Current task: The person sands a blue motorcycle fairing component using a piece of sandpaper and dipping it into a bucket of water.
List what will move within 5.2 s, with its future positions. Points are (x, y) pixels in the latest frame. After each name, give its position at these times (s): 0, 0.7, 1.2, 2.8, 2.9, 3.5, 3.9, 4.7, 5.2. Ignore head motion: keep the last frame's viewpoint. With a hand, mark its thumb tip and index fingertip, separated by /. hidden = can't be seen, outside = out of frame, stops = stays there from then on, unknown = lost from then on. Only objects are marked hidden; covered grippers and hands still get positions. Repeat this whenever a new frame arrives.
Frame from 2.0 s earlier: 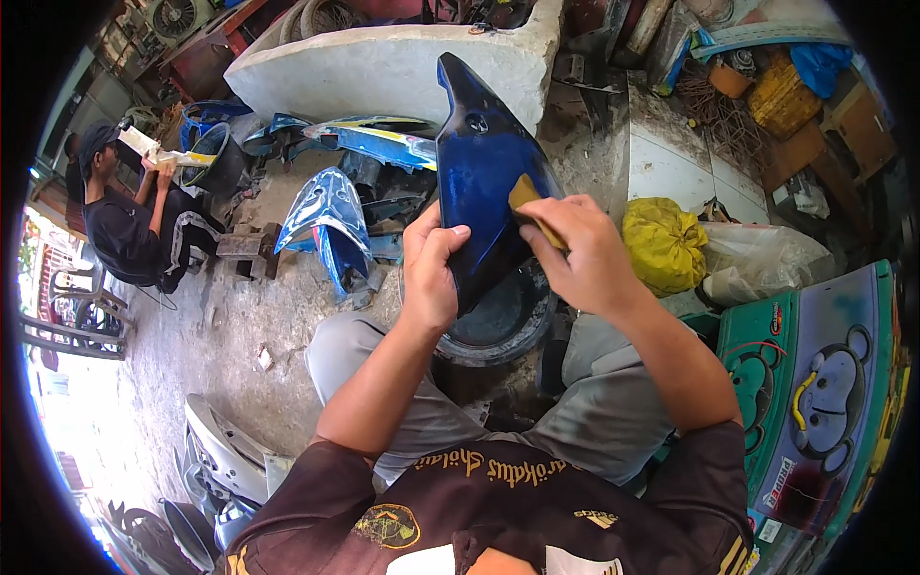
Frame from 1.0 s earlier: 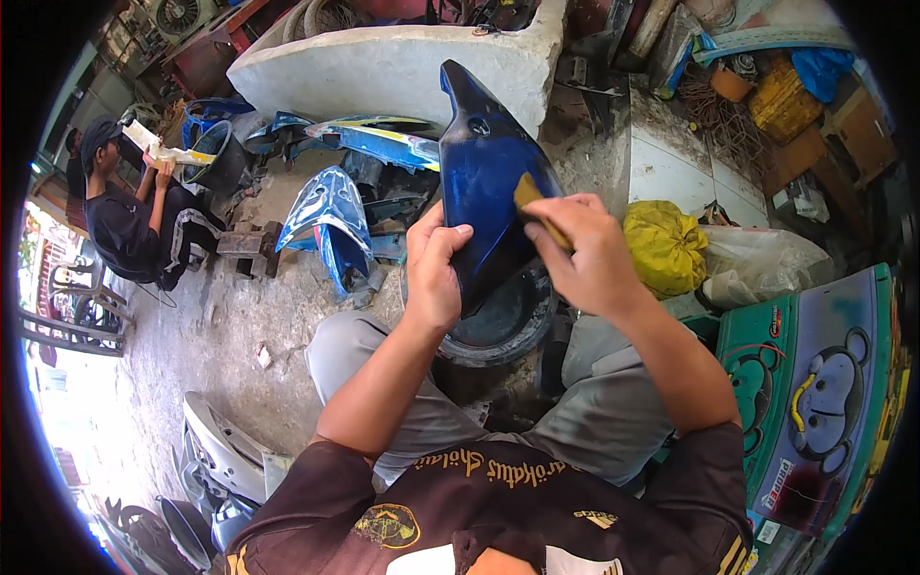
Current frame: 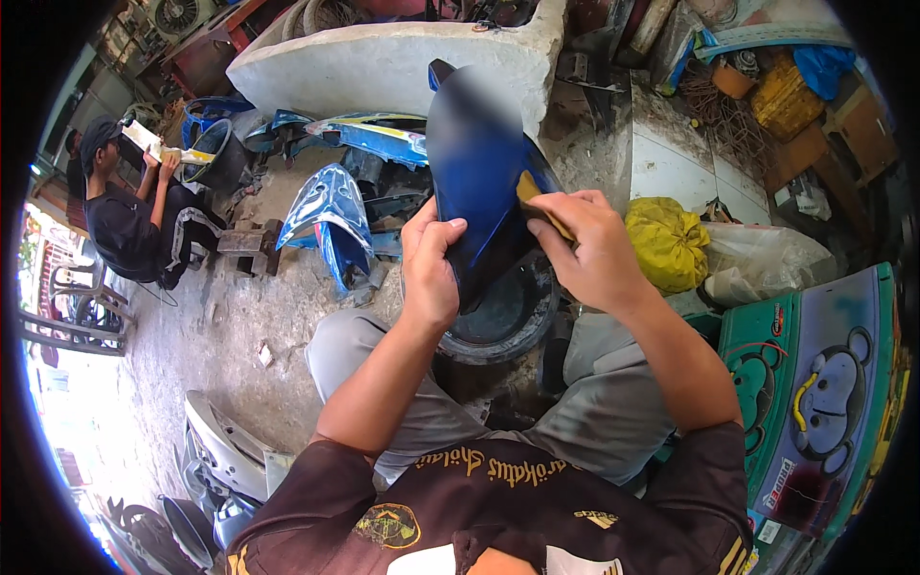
yellow-brown sandpaper piece: (542, 204) (546, 202) (523, 221) (528, 215) (531, 211) (526, 218) (529, 214) (540, 204) (527, 216)
right hand: (533, 232)/(528, 210) (537, 229)/(533, 207) (524, 243)/(518, 223) (530, 238)/(524, 215) (528, 239)/(522, 217) (524, 246)/(519, 226) (528, 238)/(523, 218) (532, 232)/(529, 210) (527, 241)/(522, 220)

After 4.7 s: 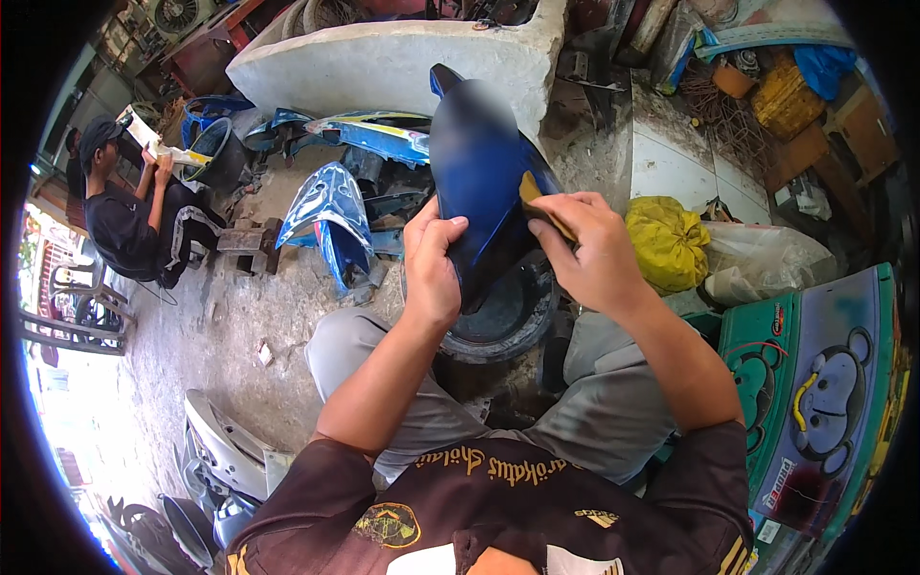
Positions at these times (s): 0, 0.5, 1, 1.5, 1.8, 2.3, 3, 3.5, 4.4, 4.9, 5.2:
yellow-brown sandpaper piece: (542, 203) (529, 215) (545, 201) (531, 212) (535, 205) (527, 213) (525, 214) (537, 201) (511, 232) (545, 199) (533, 210)
left hand: (454, 221)/(482, 186) (458, 220)/(485, 189) (453, 219)/(480, 185) (453, 218)/(479, 186) (450, 217)/(477, 186) (446, 216)/(473, 187) (446, 216)/(473, 186) (442, 216)/(470, 188) (440, 216)/(467, 185) stops
right hand: (534, 231)/(531, 209) (529, 240)/(524, 219) (537, 227)/(533, 208) (530, 241)/(525, 222) (533, 232)/(528, 212) (525, 241)/(521, 219) (526, 241)/(520, 220) (529, 233)/(524, 214) (515, 256)/(506, 235) (532, 229)/(530, 207) (530, 242)/(523, 220)

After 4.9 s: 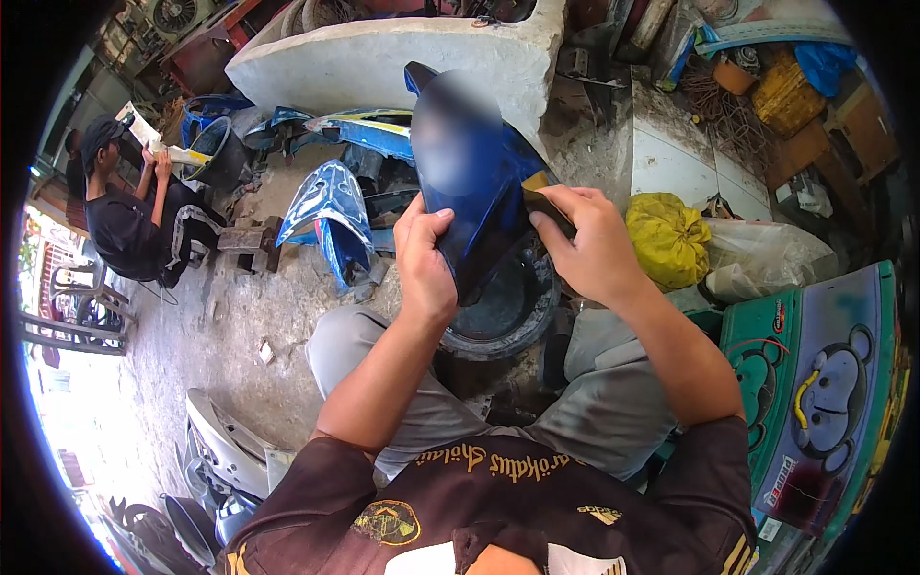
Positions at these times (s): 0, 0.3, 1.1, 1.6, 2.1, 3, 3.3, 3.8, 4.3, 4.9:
yellow-brown sandpaper piece: (543, 196) (531, 206) (535, 200) (535, 199) (515, 223) (519, 217) (515, 228) (525, 212) (537, 200) (520, 234)
right hand: (530, 226)/(528, 203) (528, 239)/(521, 217) (532, 235)/(523, 212) (530, 234)/(522, 209) (518, 251)/(508, 223) (525, 233)/(515, 213) (522, 249)/(506, 229) (532, 240)/(519, 216) (537, 240)/(521, 212) (533, 254)/(513, 229)

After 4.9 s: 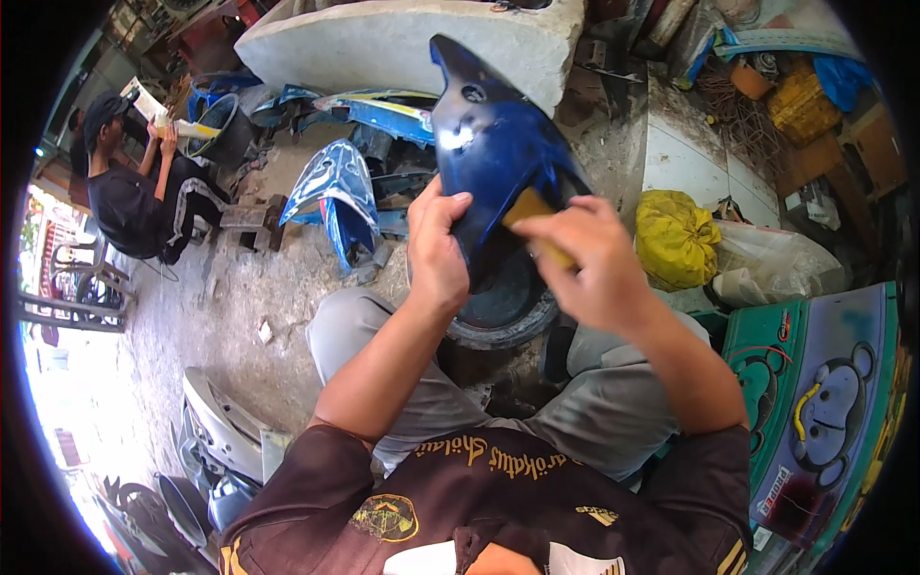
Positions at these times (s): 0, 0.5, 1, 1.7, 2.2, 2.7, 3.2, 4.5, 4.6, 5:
dark blue motorcycle fairing panel: (499, 155) (509, 150) (517, 135) (516, 134) (519, 134) (517, 135) (518, 134) (527, 135) stops
yellow-brown sandpaper piece: (536, 223) (586, 182) (565, 193) (576, 176) (566, 194) (575, 181) (573, 180) (585, 171) (562, 195) (553, 201)
left hand: (457, 196)/(489, 164) (472, 194)/(504, 166) (466, 154)/(500, 142) (469, 158)/(502, 142) (473, 161)/(505, 148) (473, 162)/(502, 148) (472, 164)/(503, 148) (481, 167)/(510, 150) stops
right hand: (549, 244)/(530, 218) (576, 218)/(560, 194) (579, 210)/(555, 184) (588, 206)/(563, 174) (582, 222)/(556, 192) (583, 211)/(557, 179) (582, 214)/(557, 182) (583, 207)/(563, 171) (574, 221)/(552, 183) (564, 225)/(540, 187)

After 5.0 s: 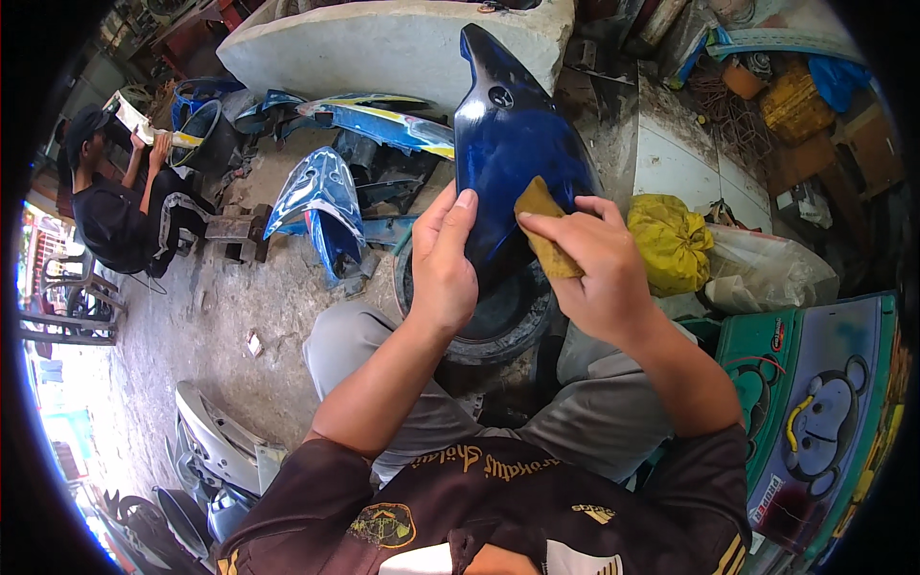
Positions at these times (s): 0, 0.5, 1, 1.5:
dark blue motorcycle fairing panel: (516, 157) (521, 158) (527, 163) (549, 197)
yellow-brown sandpaper piece: (545, 224) (581, 179) (568, 196) (548, 223)
left hand: (466, 193)/(498, 170) (475, 197)/(506, 176) (483, 203)/(512, 182) (503, 241)/(529, 221)
right hand: (556, 249)/(532, 211) (570, 215)/(561, 184) (563, 231)/(549, 201) (554, 233)/(544, 212)

